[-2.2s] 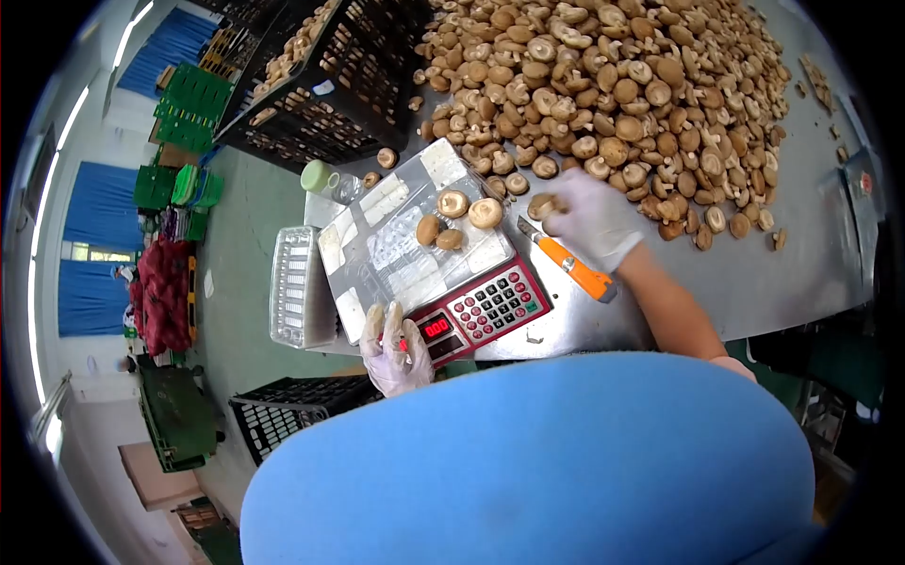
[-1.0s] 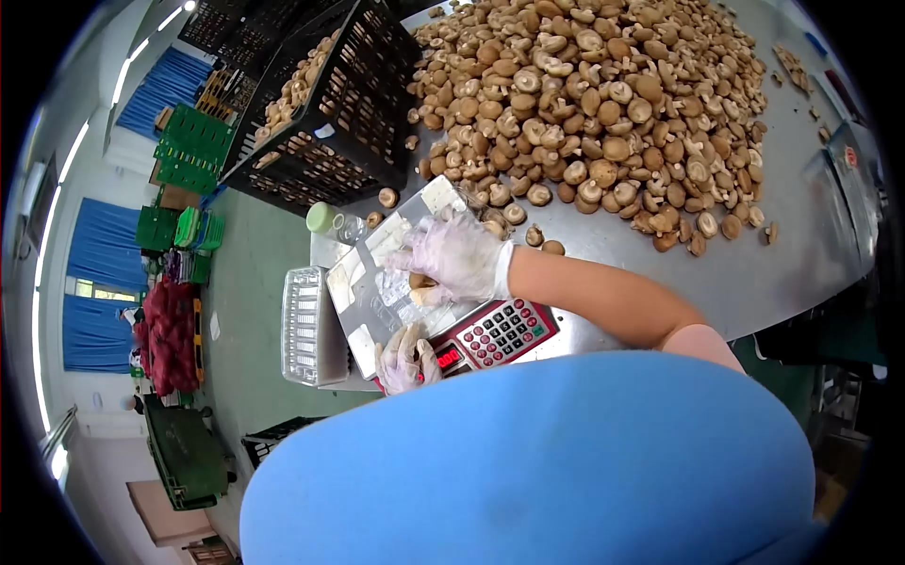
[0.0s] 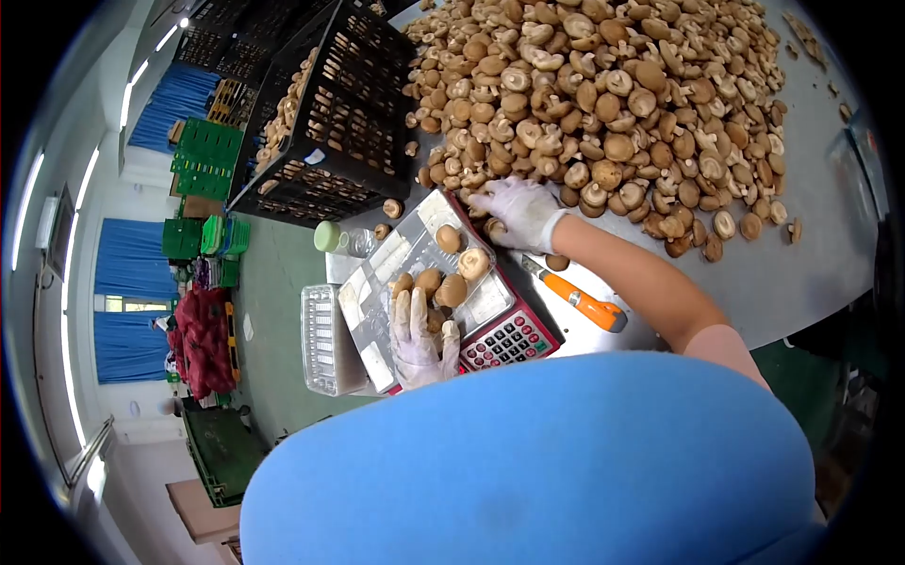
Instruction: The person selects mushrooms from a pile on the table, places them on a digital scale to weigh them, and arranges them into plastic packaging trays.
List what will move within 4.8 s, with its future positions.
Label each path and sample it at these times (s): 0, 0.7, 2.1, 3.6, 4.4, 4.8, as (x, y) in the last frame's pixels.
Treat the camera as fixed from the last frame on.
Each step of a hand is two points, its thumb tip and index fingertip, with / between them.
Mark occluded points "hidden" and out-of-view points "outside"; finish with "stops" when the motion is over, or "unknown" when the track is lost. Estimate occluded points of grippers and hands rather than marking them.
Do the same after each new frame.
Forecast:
handful of brown mushrooms: (488, 215) (485, 217) (402, 291) (406, 283) stops
handful of brown mushrooms: hidden hidden hidden (488, 173) (495, 156) (473, 187)
left hand: (450, 324)/(420, 292) (436, 341)/(404, 317) (388, 330)/(353, 307) (411, 309)/(391, 292) (401, 327)/(365, 310) (407, 335)/(375, 315)
right hand: (499, 237)/(478, 201) (498, 237)/(478, 203) (367, 262)/(374, 300) (426, 282)/(404, 230) (498, 167)/(492, 144) (484, 143)/(464, 165)

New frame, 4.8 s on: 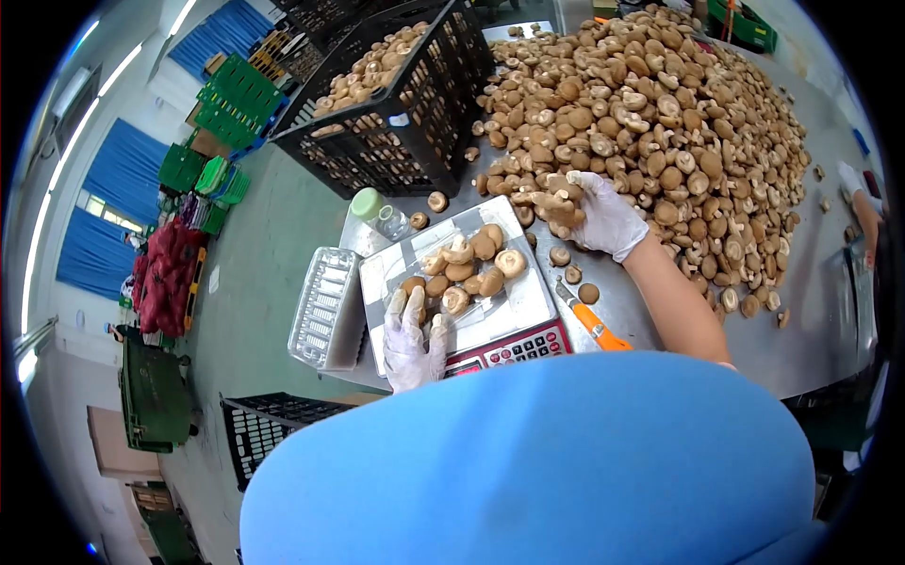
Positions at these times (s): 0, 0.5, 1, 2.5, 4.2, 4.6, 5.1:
handful of brown mushrooms: (557, 202) (421, 266) (418, 303) (432, 298) stops
handful of brown mushrooms: hidden hidden hidden (713, 369) (530, 342) (524, 324) (528, 332)
left hand: (441, 322)/(414, 292) (438, 303)/(403, 271) (420, 329)/(398, 294) (399, 297)/(378, 269) (533, 359)/(533, 320) (431, 325)/(400, 297) (526, 348)/(509, 322)
right hand: (573, 170)/(546, 182) (419, 268)/(416, 241) (429, 315)/(396, 288) (698, 375)/(697, 366) (529, 332)/(518, 328) (521, 305)/(513, 308) (526, 308)/(512, 308)

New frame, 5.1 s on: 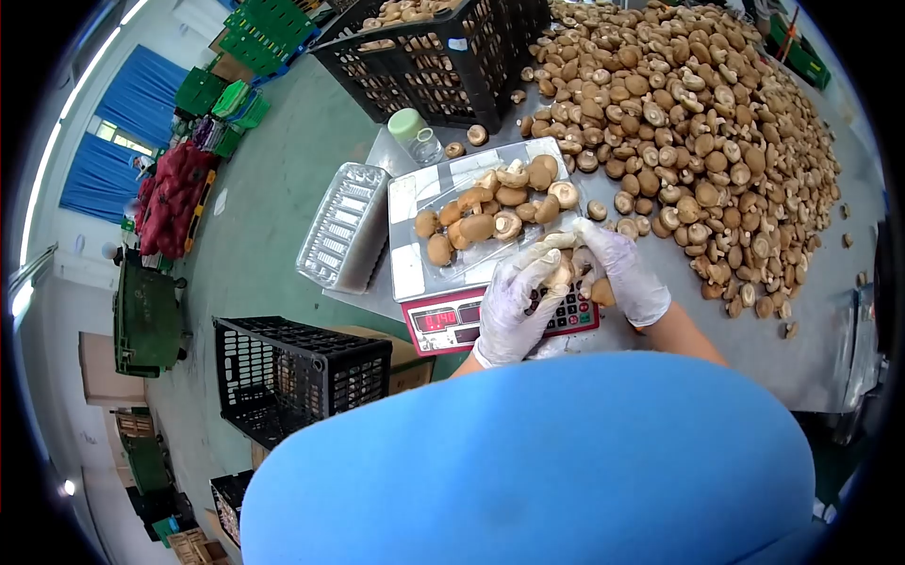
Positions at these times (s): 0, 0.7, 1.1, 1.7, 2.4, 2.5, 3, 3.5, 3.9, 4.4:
handful of brown mushrooms: (571, 270) (545, 197) (507, 191) (507, 191) (507, 191) (507, 191) hidden hidden hidden hidden
small brown mushroom: hidden hidden hidden (675, 212) (621, 207) (585, 215) (477, 231) (481, 223) hidden hidden
left hand: (564, 288)/(555, 256) (431, 257)/(401, 227) (460, 256)/(433, 220) (450, 241)/(420, 208) (360, 255)/(336, 231) (368, 254)/(342, 230) (432, 249)/(419, 210) (431, 257)/(429, 206) (475, 237)/(444, 191) (490, 234)/(469, 190)
right hand: (572, 247)/(554, 245) (541, 208)/(541, 173) (520, 171)/(517, 148) (680, 182)/(665, 171) (606, 202)/(597, 190) (565, 222)/(559, 197) (488, 237)/(472, 217) (480, 234)/(479, 212) (567, 135)/(558, 126) (568, 171)/(561, 154)

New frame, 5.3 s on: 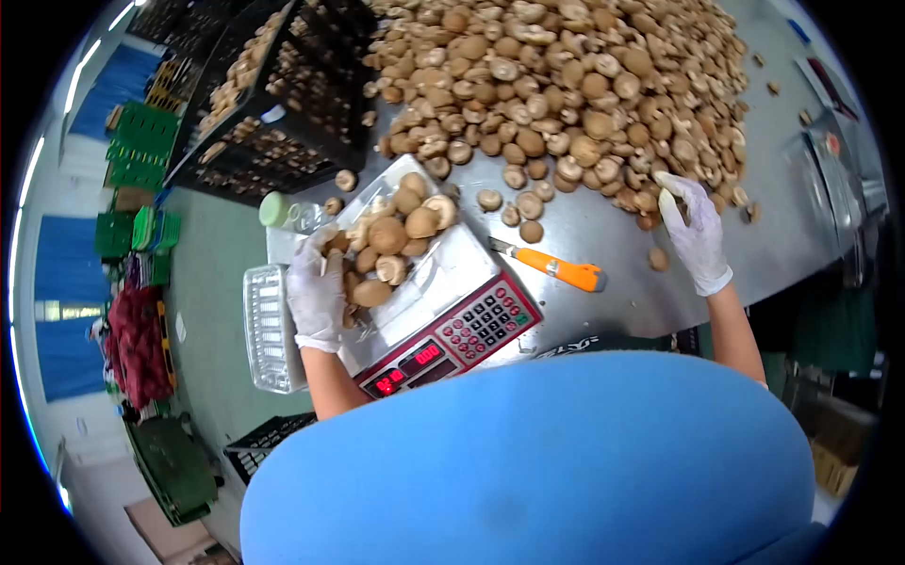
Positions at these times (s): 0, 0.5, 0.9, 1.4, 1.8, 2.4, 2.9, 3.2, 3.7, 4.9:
clear plastic tray: (385, 246) (385, 246) (385, 246) (385, 246) (385, 246) (385, 246) (385, 246) (385, 246) (385, 246) (377, 272)
round brown mushroom: (658, 258) (644, 262) (628, 247) (464, 210) (425, 179) (408, 184) (408, 184) hidden hidden hidden
left hand: (337, 253)/(332, 231) (341, 245)/(323, 231) (350, 253)/(332, 242) (358, 268)/(335, 242) (302, 307)/(276, 286) (295, 324)/(276, 309) (326, 322)/(308, 303) (331, 320)/(311, 300) (345, 327)/(316, 303) (354, 337)/(325, 310)
right hand: (662, 198)/(660, 178) (635, 266)/(640, 238) (618, 249)/(621, 224) (460, 213)/(445, 181) (423, 175)/(414, 156) (446, 151)/(437, 140) (429, 154)/(418, 146) (438, 149)/(430, 133) (492, 199)/(482, 179) (366, 289)/(338, 270)

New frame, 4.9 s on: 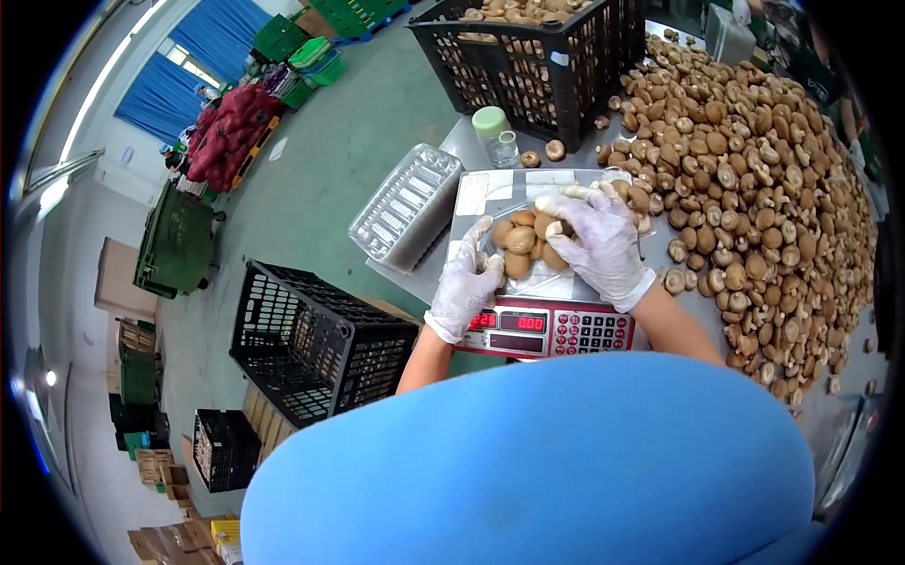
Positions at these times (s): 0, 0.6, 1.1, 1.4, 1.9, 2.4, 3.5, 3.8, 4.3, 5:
clear plastic tray: (566, 233) (570, 229) (639, 297) (720, 400) (757, 473) (788, 480) stops
handful of brown mushrooms: hidden hidden hidden hidden hidden hidden (807, 378) (803, 363) (818, 388) (691, 264)
left hand: (501, 263)/(488, 225) (501, 266)/(488, 223) (564, 309)/(559, 258) (662, 388)/(682, 348) (727, 450)/(747, 417) (669, 372)/(673, 349) (455, 218)/(444, 205) (487, 230)/(475, 213) (535, 262)/(527, 236) (581, 304)/(596, 289)
right hand: (556, 237)/(550, 206) (651, 202)/(644, 196) (715, 328)/(717, 305) (757, 446)/(761, 433) (763, 519)/(763, 514) (799, 433)/(815, 425) (808, 384)/(816, 367) (798, 361)/(814, 352) (835, 393)/(830, 376) (691, 283)/(676, 240)

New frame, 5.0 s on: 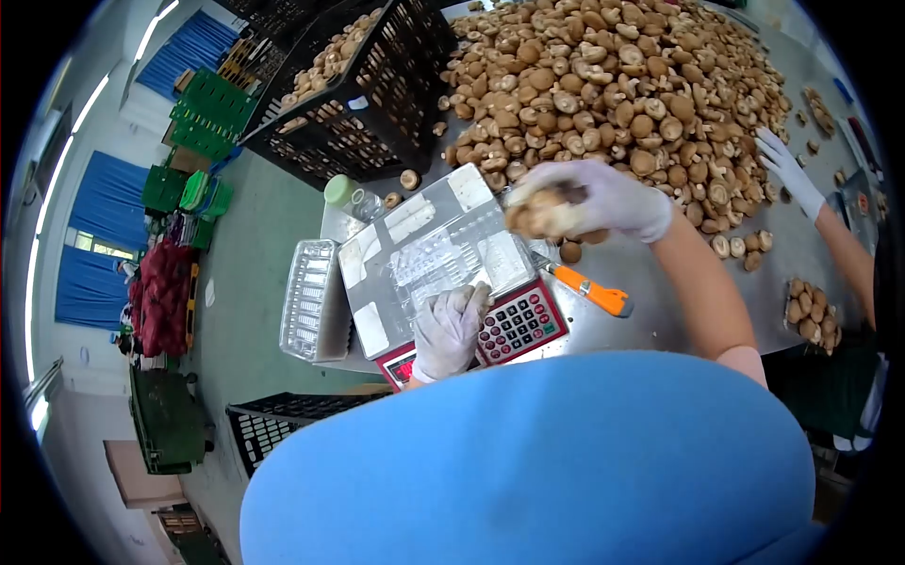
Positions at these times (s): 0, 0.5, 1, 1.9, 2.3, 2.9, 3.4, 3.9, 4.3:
clear plastic tray: (438, 268) (439, 256) (447, 247) stops
handful of brown mushrooms: (549, 212) (464, 237) stops
handful of brown mushrooms: hidden hidden (675, 245) (692, 255) (675, 255) (619, 301) (599, 314) (544, 318) (351, 273)
large handful of brown mushrooms: hidden (754, 248) (739, 250) (782, 265) (753, 239) (744, 227) (741, 246) (631, 241) (488, 209)
left hand: (482, 307)/(485, 287) (490, 310)/(486, 286) (495, 314)/(487, 291) (702, 273)/(722, 265) (691, 271)/(683, 227) (627, 300)/(626, 264) (597, 316)/(606, 274) (544, 335)/(541, 273) (367, 276)/(325, 243)
right hand: (545, 234)/(516, 203) (518, 253)/(499, 196) (717, 260)/(733, 237) (765, 268)/(774, 259) (732, 241)/(740, 222) (731, 227)/(738, 208) (741, 227)/(726, 224) (656, 207)/(617, 216) (502, 199)/(489, 186)

